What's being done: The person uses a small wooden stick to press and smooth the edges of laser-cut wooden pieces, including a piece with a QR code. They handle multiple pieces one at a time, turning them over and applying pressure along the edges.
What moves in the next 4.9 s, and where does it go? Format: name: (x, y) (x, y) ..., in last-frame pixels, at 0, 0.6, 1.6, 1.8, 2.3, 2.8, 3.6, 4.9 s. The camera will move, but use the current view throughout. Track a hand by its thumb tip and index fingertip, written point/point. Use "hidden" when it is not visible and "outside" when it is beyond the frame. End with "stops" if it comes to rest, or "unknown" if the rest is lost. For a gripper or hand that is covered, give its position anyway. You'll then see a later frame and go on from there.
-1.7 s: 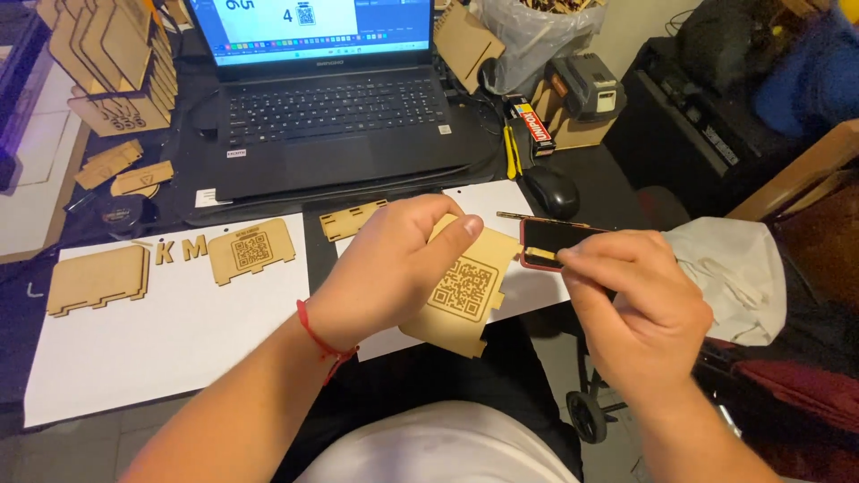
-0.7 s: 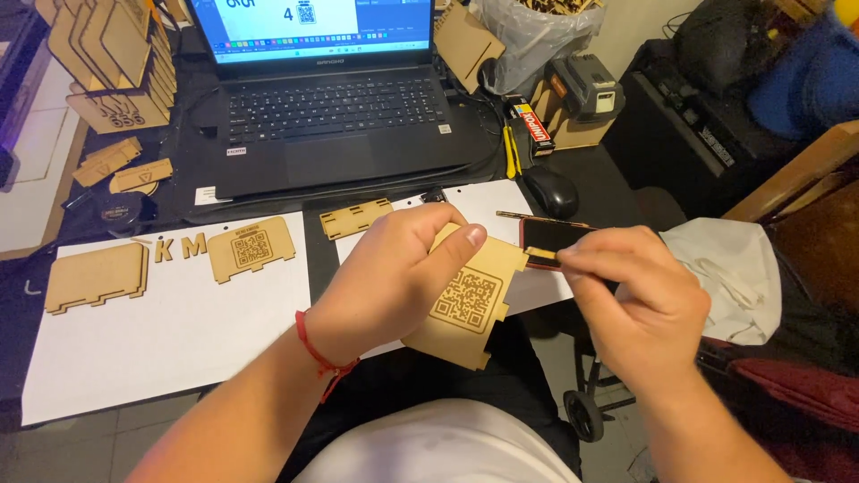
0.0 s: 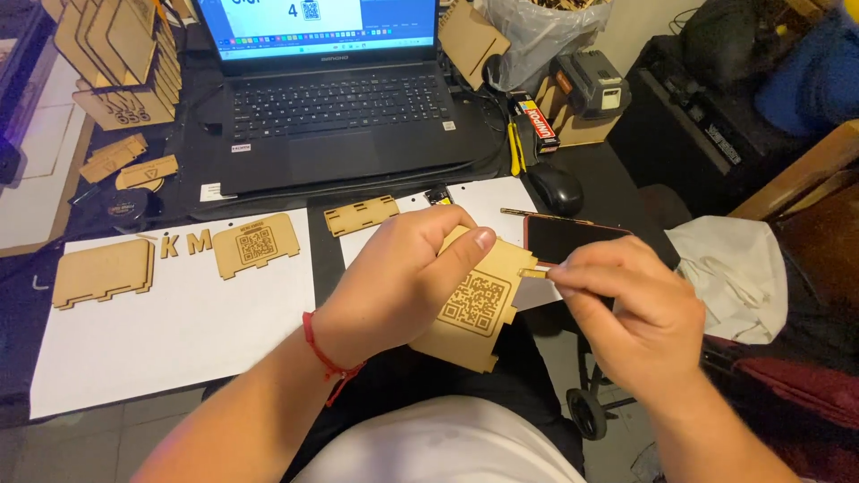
wooden panel with QR code: (472, 298) (470, 299) (470, 301) (464, 303) (456, 292) (414, 227) (357, 227) (412, 277)
small flat wooden stick: (537, 274) (538, 279) (537, 265) (559, 270) (596, 242) (632, 296) (557, 333) (506, 294)
left hand: (488, 234)/(445, 268) (487, 234)/(455, 272) (483, 238)/(460, 274) (476, 237)/(458, 272) (462, 227)/(454, 261) (392, 143)/(404, 190) (334, 283)/(339, 300) (377, 315)/(387, 323)
right hand: (564, 277)/(553, 276) (567, 283)/(555, 282) (564, 267)/(556, 269) (587, 275)/(581, 273) (610, 256)/(611, 248) (639, 319)/(612, 328) (563, 350)/(545, 361) (547, 310)/(543, 294)

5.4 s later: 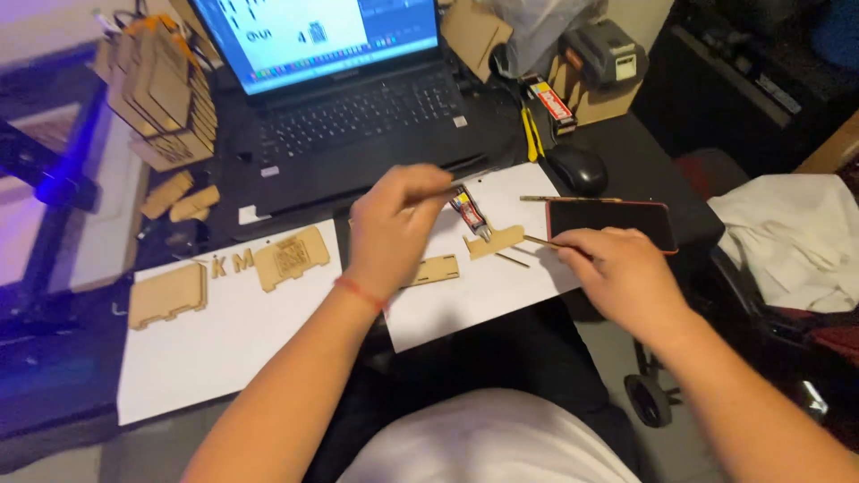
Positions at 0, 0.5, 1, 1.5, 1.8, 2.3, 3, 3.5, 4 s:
wooden panel with QR code: (490, 195) (525, 160) (525, 171) (528, 173) (521, 164) (488, 175) (463, 264) (467, 278) (471, 279)
small flat wooden stick: (541, 241) (510, 245) (507, 242) (508, 242) (509, 234) (586, 228) (533, 263) (544, 267) (547, 288)
left hand: (439, 193)/(444, 177) (516, 156)/(509, 150) (518, 164)/(512, 158) (519, 167)/(513, 159) (507, 156)/(507, 152) (458, 199)/(477, 194) (450, 303)/(440, 289) (448, 317)/(439, 300) (447, 323)/(442, 304)
right hand: (562, 251)/(556, 242) (530, 248)/(523, 245) (528, 244)/(522, 240) (531, 242)/(522, 240) (539, 233)/(529, 229) (611, 244)/(612, 229) (572, 273)/(559, 268) (586, 277)/(575, 273) (590, 288)/(577, 288)

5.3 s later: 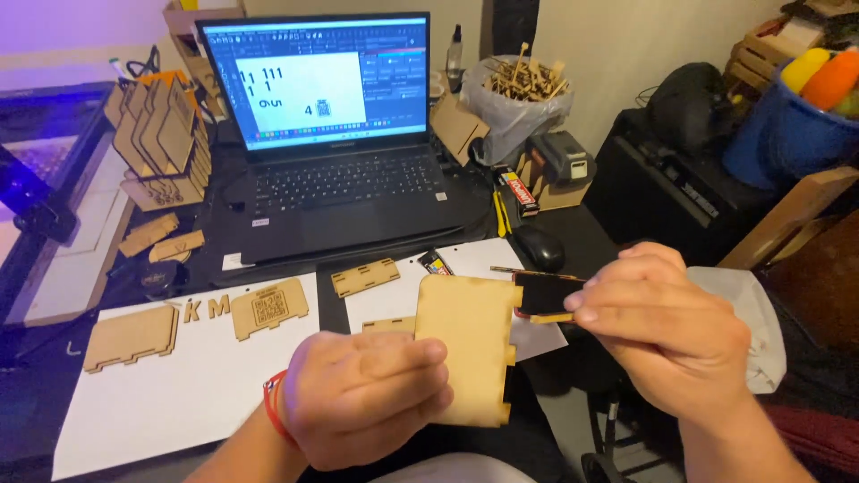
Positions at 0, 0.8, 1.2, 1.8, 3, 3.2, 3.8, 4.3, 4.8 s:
wooden panel with QR code: (464, 350) (465, 357) (465, 361) (423, 323) (479, 248) (478, 249) (480, 251) (470, 238) (475, 297)
small flat wooden stick: (552, 318) (534, 294) (546, 287) (608, 309) (480, 304) (478, 305) (478, 308) (552, 316) (502, 324)
left hand: (436, 393)/(438, 373) (439, 396)/(439, 379) (437, 400)/(437, 383) (367, 368)/(402, 374) (461, 229)/(472, 234) (459, 231)/(469, 235) (460, 231)/(469, 236) (455, 213)/(467, 206) (468, 253)/(494, 247)
right hand: (589, 331)/(580, 323) (571, 295)/(557, 295) (586, 293)/(572, 291) (630, 320)/(630, 318) (499, 314)/(492, 322) (498, 313)/(490, 319) (500, 314)/(489, 325) (568, 329)/(565, 317) (528, 338)/(521, 328)

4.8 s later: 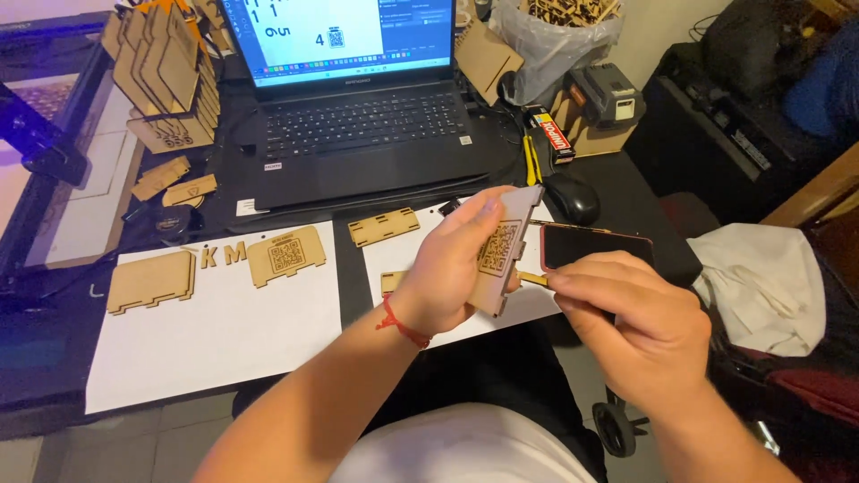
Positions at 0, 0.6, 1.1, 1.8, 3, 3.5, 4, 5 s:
wooden panel with QR code: (502, 250) (507, 254) (513, 262) (521, 271) (528, 269) (533, 270) (532, 270) (526, 298)
small flat wooden stick: (533, 279) (526, 295) (535, 304) (545, 325) (547, 321) (560, 288) (572, 279) (585, 309)
left hand: (496, 201)/(525, 195) (503, 207)/(526, 195) (511, 211)/(538, 206) (520, 215)/(544, 212) (524, 215)/(549, 211) (525, 220)/(553, 223) (514, 226)/(542, 232) (531, 247)/(561, 252)
right hand: (561, 295)/(554, 284) (561, 310)/(549, 304) (576, 318)/(558, 313) (588, 330)/(571, 329) (576, 330)/(570, 328) (594, 305)/(577, 302) (614, 293)/(584, 293) (615, 322)/(612, 323)

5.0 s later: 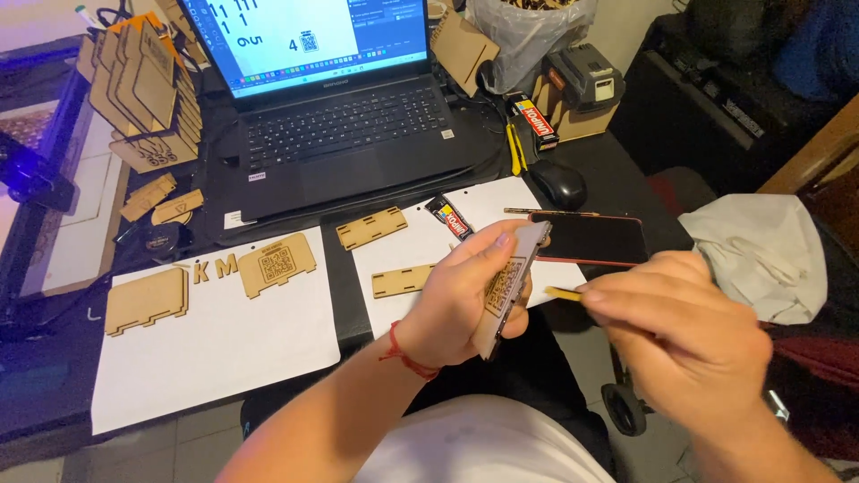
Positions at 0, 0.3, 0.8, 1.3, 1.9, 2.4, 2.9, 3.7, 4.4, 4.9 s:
wooden panel with QR code: (509, 287) (470, 266) (485, 185) (487, 187) (483, 185) (466, 184) (475, 265) (479, 269) (481, 275) (481, 279)
small flat wooden stick: (564, 294) (553, 247) (498, 257) (491, 253) (494, 250) (564, 235) (523, 253) (518, 261) (522, 260) (516, 280)
left hand: (510, 235)/(541, 238) (468, 219)/(499, 215) (475, 164)/(490, 164) (474, 167)/(487, 169) (469, 164)/(483, 164) (451, 148)/(466, 140) (474, 203)/(504, 202) (479, 208)/(508, 209) (482, 211)/(510, 216) (484, 213)/(510, 221)
right hand: (595, 305)/(591, 306) (581, 265)/(568, 239) (515, 267)/(507, 257) (510, 260)/(496, 256) (516, 254)/(503, 254) (583, 255)/(577, 231) (553, 269)/(547, 255) (559, 272)/(543, 268) (564, 273)/(545, 268) (563, 301)/(541, 283)

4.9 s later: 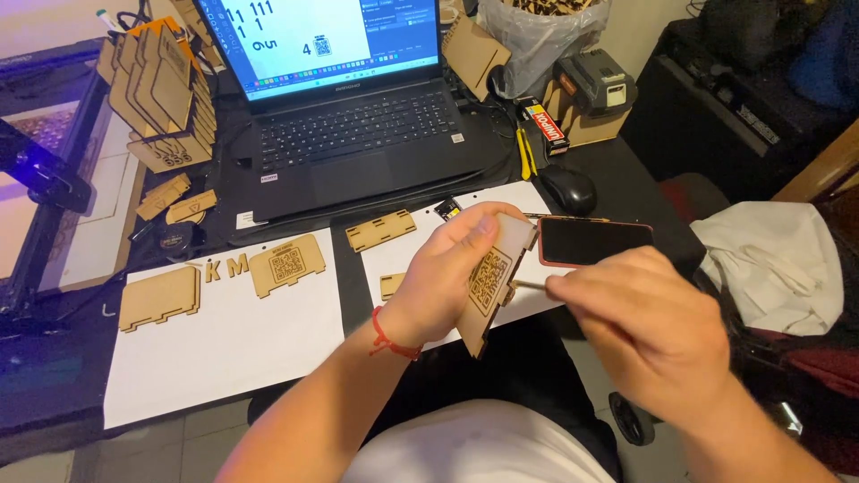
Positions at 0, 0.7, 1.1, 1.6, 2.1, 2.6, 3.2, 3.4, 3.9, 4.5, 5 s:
wooden panel with QR code: (493, 283) (495, 298) (496, 297) (498, 306) (498, 303) (504, 308) (497, 307) (498, 308) (500, 310) (484, 191) (504, 197)
small flat wooden stick: (529, 284) (532, 297) (543, 268) (547, 269) (552, 265) (563, 246) (581, 280) (568, 278) (563, 266) (518, 259) (502, 257)
left hand: (497, 217)/(523, 226) (500, 234)/(527, 241) (491, 237)/(517, 239) (497, 244)/(524, 249) (490, 248)/(517, 250) (491, 255)/(518, 258) (481, 256)/(494, 253) (482, 258)/(495, 255) (483, 264)/(499, 256) (472, 165)/(491, 170) (489, 170)/(505, 180)
right hand: (576, 307)/(554, 288) (571, 316)/(553, 301) (579, 284)/(557, 279) (578, 296)/(566, 271) (572, 286)/(565, 257) (593, 261)/(582, 254) (630, 287)/(606, 274) (618, 286)/(591, 271) (612, 267)/(582, 260) (538, 270)/(531, 269) (524, 265)/(514, 270)

